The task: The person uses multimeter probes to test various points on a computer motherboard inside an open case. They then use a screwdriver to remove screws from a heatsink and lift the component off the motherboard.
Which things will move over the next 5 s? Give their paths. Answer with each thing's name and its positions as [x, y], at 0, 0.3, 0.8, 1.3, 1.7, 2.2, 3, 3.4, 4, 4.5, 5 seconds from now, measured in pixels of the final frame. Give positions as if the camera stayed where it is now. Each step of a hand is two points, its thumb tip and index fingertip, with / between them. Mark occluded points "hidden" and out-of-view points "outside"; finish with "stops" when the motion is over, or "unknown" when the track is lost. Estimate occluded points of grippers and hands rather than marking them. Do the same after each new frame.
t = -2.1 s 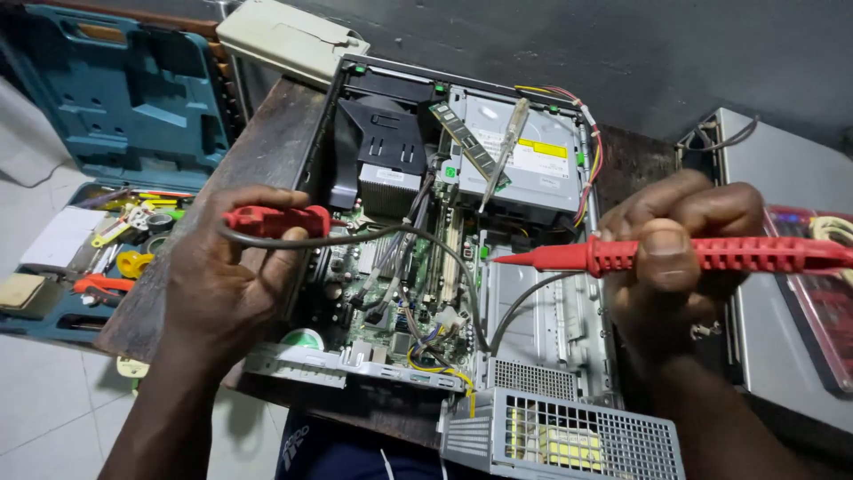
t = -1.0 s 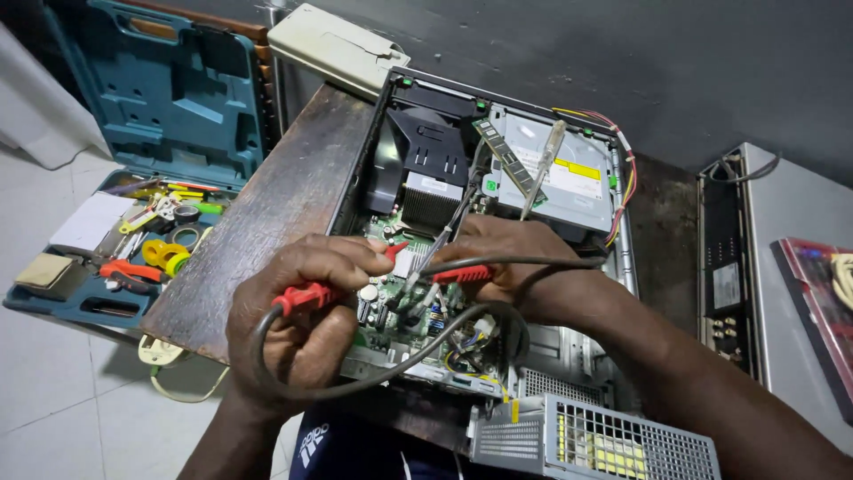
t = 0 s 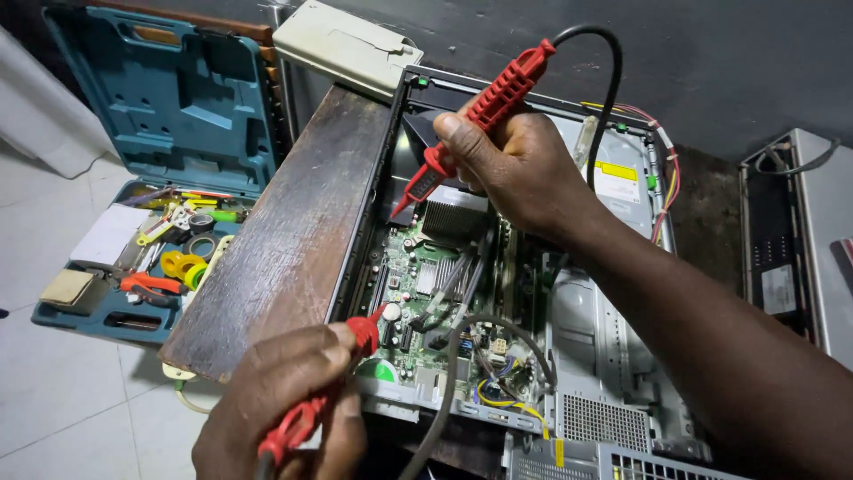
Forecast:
red test probe with indicator panel: [477, 120] [458, 128] [446, 142] [429, 161] [431, 160] [428, 164] [432, 165] [435, 163] [436, 163] [435, 161] [446, 149]
plain red test probe: [324, 387] [326, 392] [328, 375] [334, 372] [332, 374] [333, 378] [342, 365] [349, 345] stops
left hand: [351, 387]/[338, 352] [355, 380]/[342, 367] [346, 376]/[339, 359] [356, 371]/[349, 352] [354, 371]/[348, 351] [353, 385]/[345, 364] [360, 372]/[350, 346] [365, 353]/[362, 332] stops
right hand: [440, 123]/[450, 154] [421, 132]/[441, 177] [408, 156]/[432, 193] [396, 183]/[416, 194] [394, 182]/[408, 195] [394, 189]/[403, 202] [397, 185]/[412, 204] [399, 184]/[413, 201] [401, 185]/[412, 200] [403, 181]/[413, 199] [413, 166]/[425, 177]

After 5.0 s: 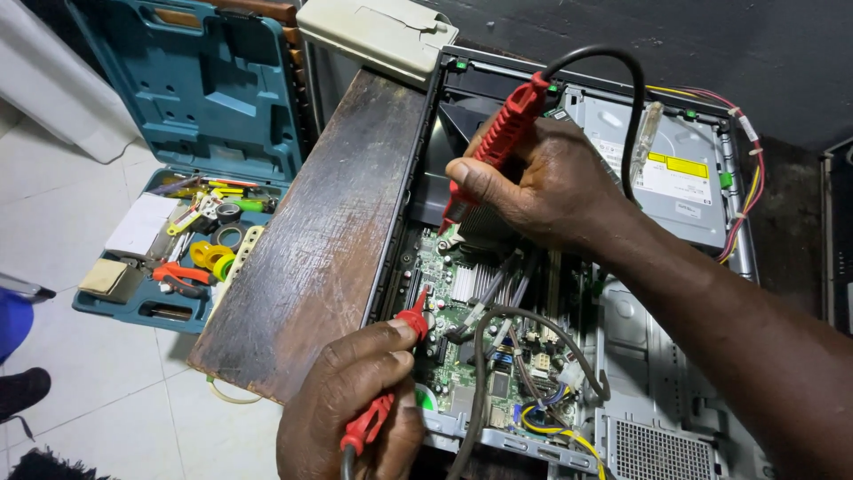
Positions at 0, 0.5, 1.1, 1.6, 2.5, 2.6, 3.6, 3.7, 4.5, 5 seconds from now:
red test probe with indicator panel: [493, 147] [484, 156] [476, 162] stops
right hand: [455, 167]/[467, 178] [443, 179]/[459, 184] [439, 183]/[455, 186] stops

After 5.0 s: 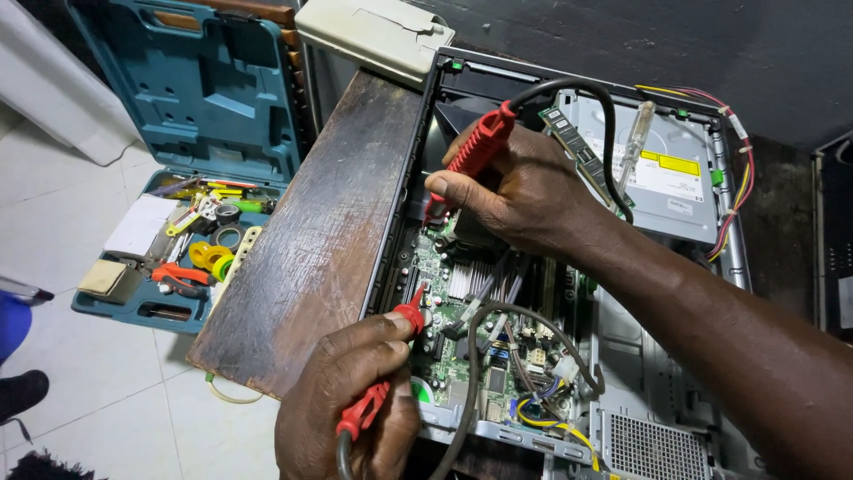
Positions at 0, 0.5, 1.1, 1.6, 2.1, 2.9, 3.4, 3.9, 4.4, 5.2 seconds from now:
red test probe with indicator panel: [471, 156] [468, 156] [468, 157] [519, 119] [524, 114] [538, 108] [547, 101] [582, 108] [772, 220] [809, 292]
left hand: [402, 380]/[401, 348] [401, 382]/[401, 349] [400, 381]/[399, 348] [402, 380]/[401, 348] [397, 376]/[401, 349] [395, 377]/[399, 350] [396, 376]/[395, 350] [398, 377]/[395, 351] [400, 365]/[395, 324] [416, 370]/[374, 313]
right hand: [434, 182]/[451, 177] [432, 181]/[452, 181] [432, 183]/[452, 177] [475, 130]/[487, 146] [484, 119]/[497, 145] [494, 113]/[504, 140] [499, 109]/[514, 148] [527, 113]/[553, 152] [703, 228]/[698, 240] [737, 285]/[735, 277]

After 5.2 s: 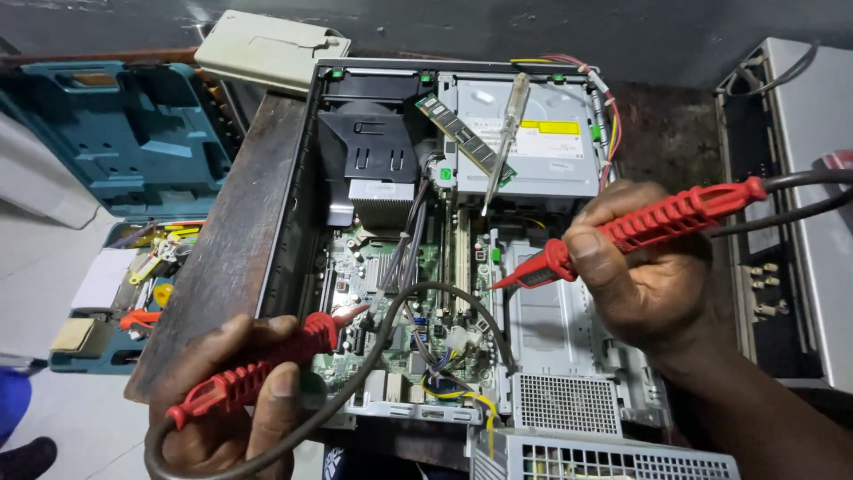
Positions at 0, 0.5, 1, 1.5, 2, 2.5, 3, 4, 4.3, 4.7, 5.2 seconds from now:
red test probe with indicator panel: [640, 229] [632, 227] [618, 229] stops
plain red test probe: [260, 368] [249, 361] [243, 369] [233, 369] stops
left hand: [280, 368]/[234, 322] [269, 358]/[177, 313] [261, 375]/[171, 328] [253, 371]/[165, 329] [252, 375]/[163, 327] [245, 364]/[166, 324] [249, 371]/[167, 328] [253, 369]/[173, 326] stops

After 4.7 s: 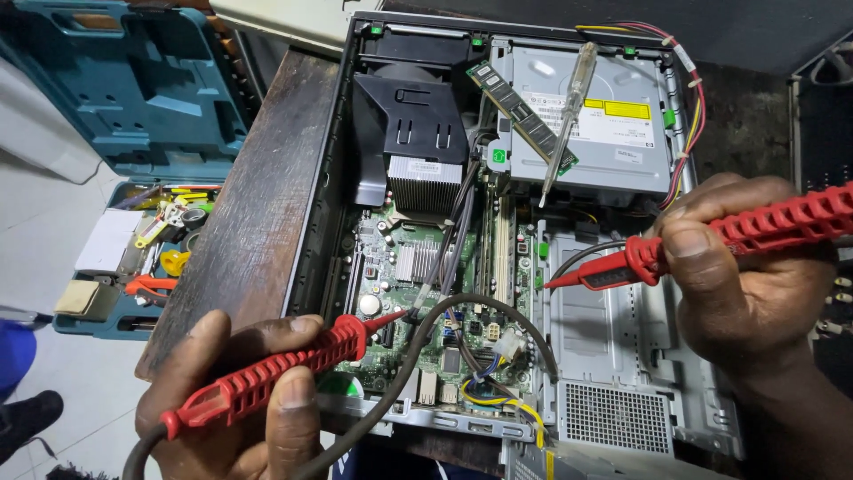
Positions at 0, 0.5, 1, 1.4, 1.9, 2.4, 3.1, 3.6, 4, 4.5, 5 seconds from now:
red test probe with indicator panel: [717, 237] [714, 238] [713, 238] [722, 242] [761, 259] [678, 302] [750, 245] [761, 248] stops
plain red test probe: [273, 372] [274, 373] [271, 373] [241, 380] [364, 397] [656, 327] [744, 183] [749, 188] stops
power wire bundle with white connector: [493, 371] [493, 371] [493, 371] [493, 371] [493, 371] [496, 365] [500, 358] [506, 401] [486, 393] [505, 383] [505, 383]
left hand: [295, 378]/[204, 322] [293, 380]/[205, 325] [289, 375]/[203, 324] [265, 380]/[172, 327] [411, 193]/[383, 194] [647, 363]/[671, 237] [476, 368]/[489, 342] [459, 424]/[506, 419] [489, 446]/[461, 443] [484, 406]/[479, 433] [480, 404]/[479, 432]
right hand: [678, 229]/[686, 225] [676, 227]/[686, 223] [676, 226]/[685, 224] [686, 227]/[696, 225] [660, 268]/[651, 236] [681, 350]/[594, 292] [648, 242]/[646, 216] [655, 244]/[651, 220] [657, 241]/[647, 221] [654, 243]/[644, 222] [656, 248]/[661, 229]

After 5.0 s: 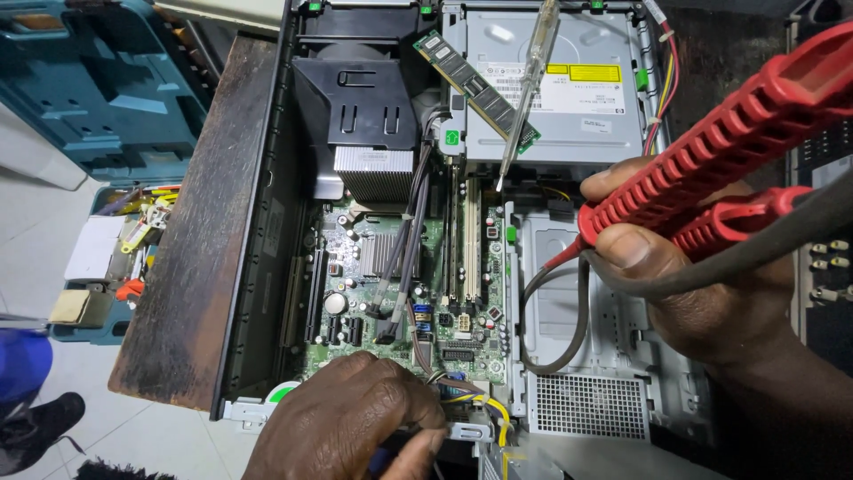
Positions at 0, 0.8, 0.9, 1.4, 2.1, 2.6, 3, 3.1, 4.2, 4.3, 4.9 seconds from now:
red test probe with indicator panel: [726, 224] [622, 363] [612, 377] [620, 400] [628, 334] [640, 233] [653, 234] [655, 234] [574, 302] [577, 291] [745, 227]
plain red test probe: [713, 155] [588, 412] [571, 423] [494, 445] [564, 300] [576, 203] [596, 203] [601, 201] [499, 272] [493, 265] [404, 234]
power wire bundle with white connector: [450, 387] hidden hidden hidden hidden [469, 369] hidden hidden hidden hidden [458, 394]
left hand: [427, 409]/[425, 439] [451, 383]/[481, 306] [490, 404]/[494, 313] [490, 412]/[506, 367] [461, 370]/[469, 320] [411, 382]/[432, 375] [460, 360]/[460, 356] [455, 367]/[462, 365] [516, 348]/[499, 317] [497, 342]/[502, 307] [435, 292]/[439, 282]
right hand: [610, 231]/[617, 209] [530, 406]/[493, 334] [542, 413]/[482, 348] [534, 430]/[494, 385] [565, 371]/[519, 317] [545, 261]/[546, 237] [556, 253]/[557, 220] [561, 250]/[557, 220] [514, 301]/[506, 269] [524, 268]/[524, 246] [805, 196]/[664, 222]

